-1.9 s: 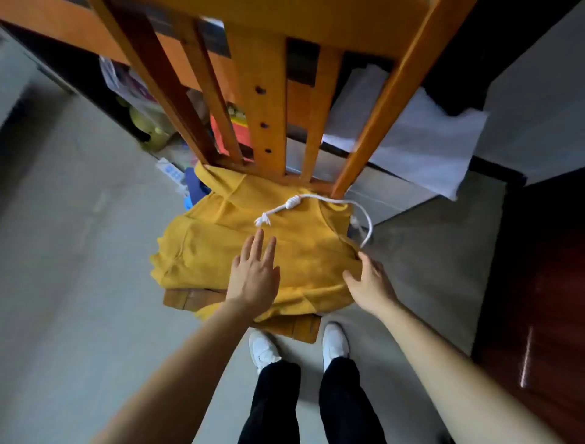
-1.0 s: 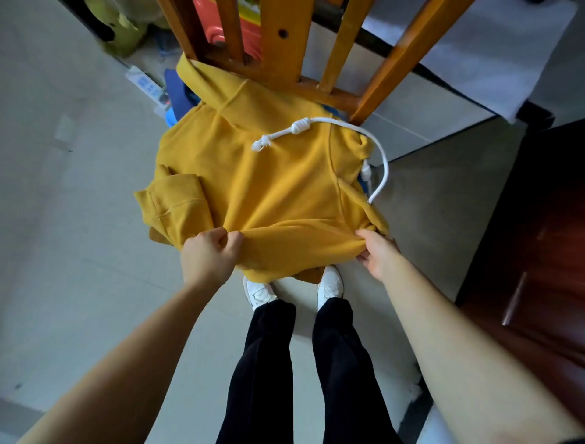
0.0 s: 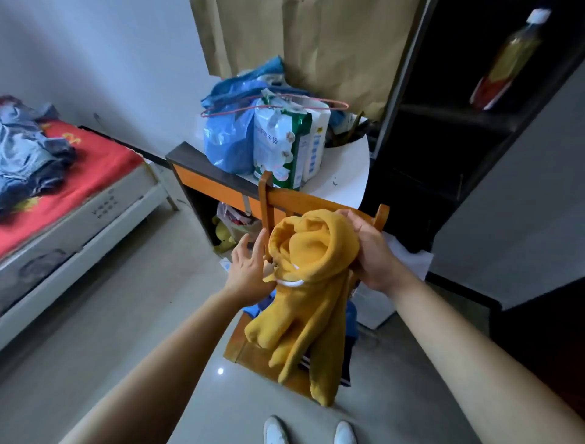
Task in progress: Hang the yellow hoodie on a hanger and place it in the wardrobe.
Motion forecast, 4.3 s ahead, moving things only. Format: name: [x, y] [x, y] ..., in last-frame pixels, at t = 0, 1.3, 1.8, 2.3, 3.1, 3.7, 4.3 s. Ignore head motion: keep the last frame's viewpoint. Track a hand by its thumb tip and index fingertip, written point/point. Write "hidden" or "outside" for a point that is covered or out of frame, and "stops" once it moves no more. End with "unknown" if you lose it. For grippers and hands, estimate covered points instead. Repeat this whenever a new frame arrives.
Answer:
yellow hoodie: [306, 293] outside outside hidden hidden hidden hidden
left hand: [279, 280]/[265, 232] outside unknown
right hand: [336, 224]/[323, 223] outside unknown

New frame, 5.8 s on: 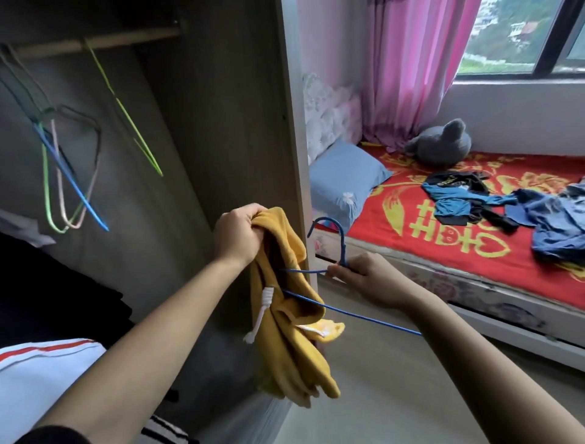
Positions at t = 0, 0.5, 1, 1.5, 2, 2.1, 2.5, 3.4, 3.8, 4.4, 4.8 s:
yellow hoodie: [285, 307] [281, 328] [256, 329] [238, 317] [249, 327] [256, 325] [240, 329] [256, 299] [240, 298] [246, 353] [272, 314]
blue wire hanger: [338, 288] [375, 269] [302, 307] [275, 305] [281, 291] [290, 288] [302, 313] [290, 286] [293, 273] [311, 275] [307, 245]
left hand: [265, 221]/[271, 213] [249, 230]/[251, 232] [262, 231]/[252, 241] [215, 246]/[205, 238] [209, 293]/[210, 280] [204, 286]/[211, 272] [209, 238]/[224, 218] [268, 253]/[263, 199] [249, 203]/[224, 224] [295, 233]/[260, 252] [289, 222]/[265, 248]
right hand: [330, 265]/[336, 285] [352, 244]/[356, 256] [283, 276]/[297, 252] [265, 254]/[270, 273] [277, 231]/[283, 253] [288, 229]/[295, 251] [303, 268]/[311, 289] [278, 229]/[274, 247] [298, 205]/[287, 232] [334, 223]/[328, 233] [321, 285]/[328, 309]

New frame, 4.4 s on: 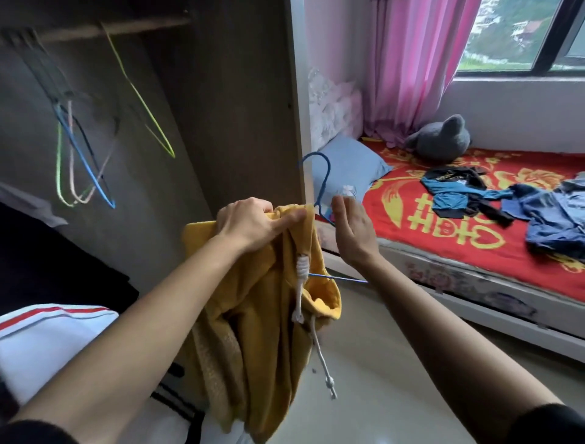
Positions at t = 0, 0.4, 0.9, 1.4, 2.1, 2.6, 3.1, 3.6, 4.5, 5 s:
yellow hoodie: [256, 316] [278, 285] [272, 283] [281, 294] [283, 289] [279, 297] [283, 293] [272, 315] [292, 295] [294, 294]
blue wire hanger: [318, 238] [313, 213] [298, 216] [279, 210] [266, 218] [259, 224] [269, 244] [274, 263] [286, 225] [302, 224]
left hand: [302, 207]/[268, 226] [296, 198]/[273, 223] [274, 215]/[249, 224] [258, 223]/[240, 231] [261, 203]/[262, 217] [249, 209]/[249, 219] [275, 238]/[272, 238] [287, 264]/[270, 275] [272, 225]/[276, 210] [250, 210]/[249, 202]
right hand: [337, 199]/[331, 211] [323, 262]/[329, 287] [353, 255]/[355, 253] [379, 239]/[369, 230] [388, 225]/[387, 219] [345, 235]/[367, 230] [394, 241]/[390, 235] [380, 240]/[368, 214] [311, 229]/[304, 202] [322, 233]/[319, 232]

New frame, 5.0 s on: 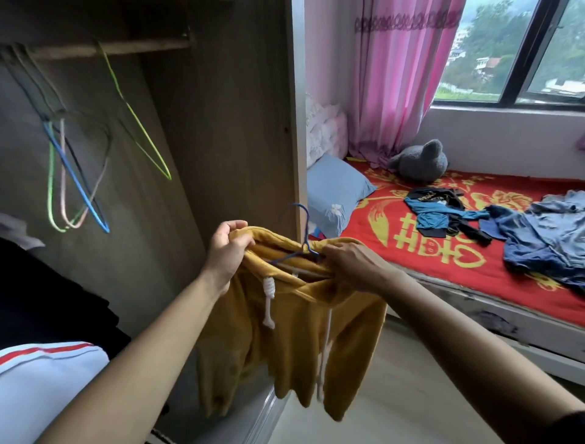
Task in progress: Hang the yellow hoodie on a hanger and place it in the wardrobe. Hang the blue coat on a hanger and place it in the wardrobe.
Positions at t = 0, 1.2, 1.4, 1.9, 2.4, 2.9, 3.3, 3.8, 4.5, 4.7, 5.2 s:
yellow hoodie: [292, 320] [268, 298] [259, 294] [274, 236] [218, 158] [205, 175] [212, 185] [212, 185] [212, 185] [212, 185] hidden
blue wire hanger: [306, 252] [248, 201] [230, 176] [229, 119] [183, 58] [178, 80] [180, 83] [180, 83] hidden hidden hidden
lime green wire hanger: [139, 133] [139, 133] [139, 133] [139, 133] [139, 138] [156, 146] [150, 145] [150, 145] [150, 145] hidden hidden
left hand: [251, 235]/[250, 227] [237, 207]/[239, 199] [217, 181]/[220, 174] [163, 128]/[145, 98] [134, 91]/[98, 42] [137, 88]/[97, 42] [141, 94]/[111, 62] [204, 220]/[187, 193] [393, 397]/[377, 322] outside unknown
right hand: [325, 259]/[321, 258] [293, 216]/[296, 216] [278, 186]/[285, 188] [260, 123]/[269, 133] [207, 73]/[206, 64] [195, 106]/[194, 93] [202, 124]/[209, 100] [262, 230]/[279, 201] outside/[566, 407] outside unknown

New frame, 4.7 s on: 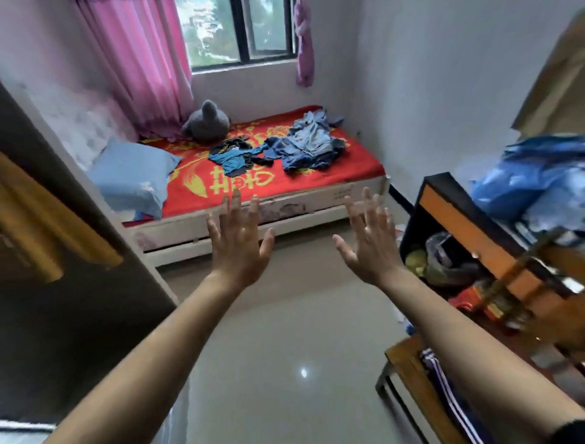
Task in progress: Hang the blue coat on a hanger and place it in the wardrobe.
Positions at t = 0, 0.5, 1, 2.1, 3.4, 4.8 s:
blue coat with white stripes: [452, 398] [452, 398] [452, 398] [452, 398] [436, 392] [482, 310]
left hand: [272, 231]/[254, 201] [500, 328]/[487, 280] [495, 361]/[490, 322] [474, 369]/[468, 342] [441, 401]/[446, 392] [469, 233]/[465, 203]
right hand: [337, 240]/[349, 200] outside outside [530, 427]/[557, 419] [495, 418]/[501, 430] [513, 220]/[506, 212]

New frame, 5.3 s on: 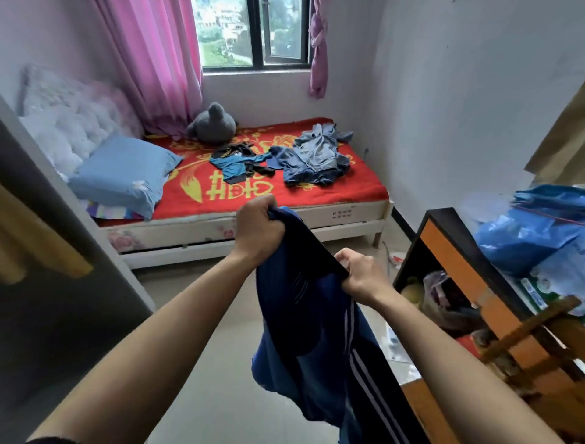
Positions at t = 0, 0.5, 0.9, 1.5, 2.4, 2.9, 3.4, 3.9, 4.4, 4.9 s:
blue coat with white stripes: [320, 330] [183, 265] [156, 243] [83, 238] outside outside outside outside outside outside
left hand: [273, 223]/[272, 221] [161, 249]/[147, 232] [84, 220]/[80, 219] outside outside outside outside outside outside outside
right hand: [339, 277]/[332, 265] [246, 210]/[238, 206] [189, 166]/[186, 169] [52, 179]/[25, 174] outside outside outside outside outside outside

